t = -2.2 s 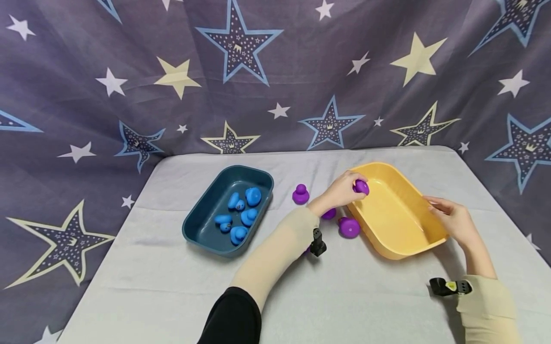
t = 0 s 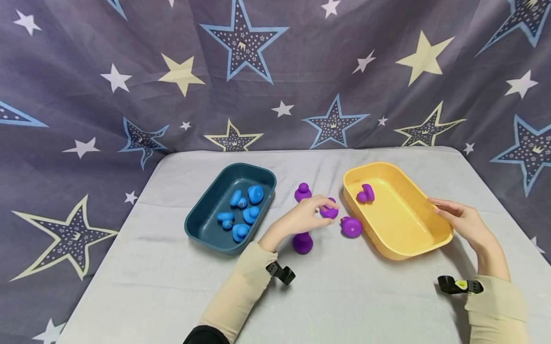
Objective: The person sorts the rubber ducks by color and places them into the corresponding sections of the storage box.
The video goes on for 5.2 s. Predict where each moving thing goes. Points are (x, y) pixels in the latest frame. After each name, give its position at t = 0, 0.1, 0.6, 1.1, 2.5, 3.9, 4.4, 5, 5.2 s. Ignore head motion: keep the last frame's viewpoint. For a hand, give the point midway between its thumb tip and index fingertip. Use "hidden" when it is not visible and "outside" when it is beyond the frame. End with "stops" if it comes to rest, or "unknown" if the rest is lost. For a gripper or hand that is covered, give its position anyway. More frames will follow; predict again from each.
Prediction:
purple rubber duck: (302, 243) (302, 243) (302, 243) (302, 243) (303, 242) (308, 236) (316, 232) (328, 225) (330, 223)
left hand: (329, 214) (326, 216) (313, 223) (304, 229) (300, 235) (306, 230) (313, 225) (324, 219) (327, 218)

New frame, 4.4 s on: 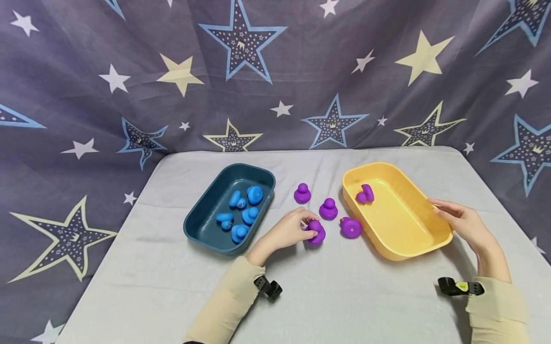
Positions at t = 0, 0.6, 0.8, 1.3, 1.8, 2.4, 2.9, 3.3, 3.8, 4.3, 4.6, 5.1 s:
purple rubber duck: (315, 232) (327, 226) (330, 224) (340, 218) (351, 211) (367, 206) (371, 206) (375, 206) (375, 206) (370, 209) stops
left hand: (312, 226) (323, 220) (326, 218) (335, 211) (348, 204) (362, 200) (366, 201) (370, 201) (370, 201) (364, 198) (359, 198) (349, 197)

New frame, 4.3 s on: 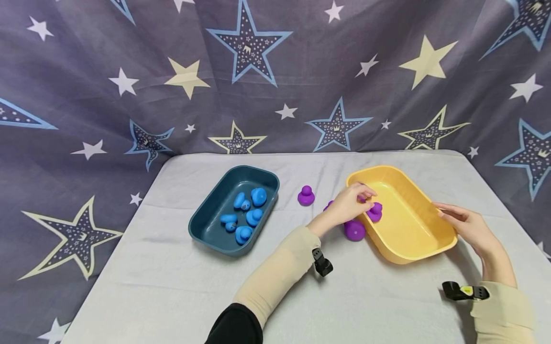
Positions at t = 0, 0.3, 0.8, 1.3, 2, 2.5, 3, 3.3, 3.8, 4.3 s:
left hand: (368, 200) (363, 200) (353, 199) (340, 196) (321, 191) (312, 190) (305, 188) stops

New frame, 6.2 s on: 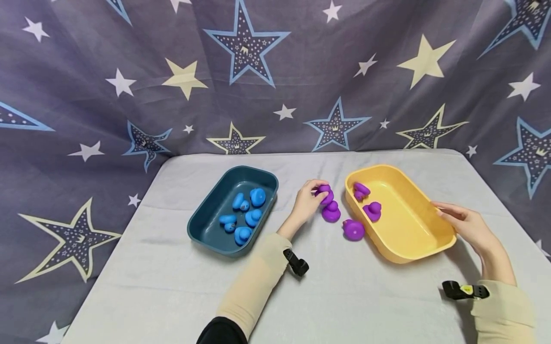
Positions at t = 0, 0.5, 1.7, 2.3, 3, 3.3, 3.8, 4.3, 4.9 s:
purple rubber duck: (324, 195) (338, 196) (371, 202) (382, 211) (390, 219) (392, 221) (392, 225) (391, 233) (390, 216)
left hand: (322, 188) (335, 188) (369, 198) (380, 205) (389, 213) (391, 216) (392, 220) (392, 222) (382, 219)

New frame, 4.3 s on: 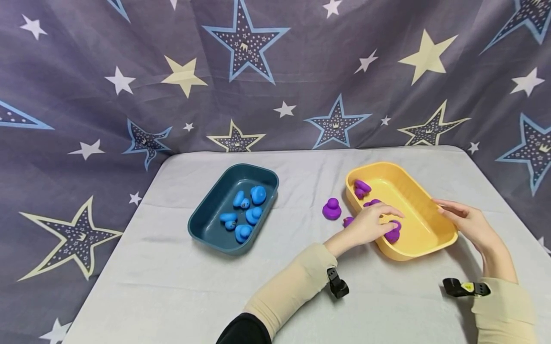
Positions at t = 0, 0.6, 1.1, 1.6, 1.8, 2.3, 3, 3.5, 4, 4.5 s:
purple rubber duck: (392, 231) (391, 214) stops
left hand: (393, 220) (383, 217) (370, 213) (356, 207) (349, 205) (339, 202) (333, 201) stops

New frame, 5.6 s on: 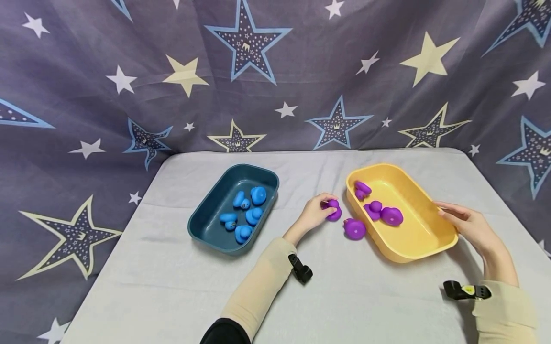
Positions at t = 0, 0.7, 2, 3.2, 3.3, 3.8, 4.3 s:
purple rubber duck: (332, 210) (336, 207) (350, 206) (383, 215) (386, 217) (398, 225) (405, 231)
left hand: (330, 203) (332, 201) (348, 199) (381, 209) (384, 211) (396, 218) (404, 226)

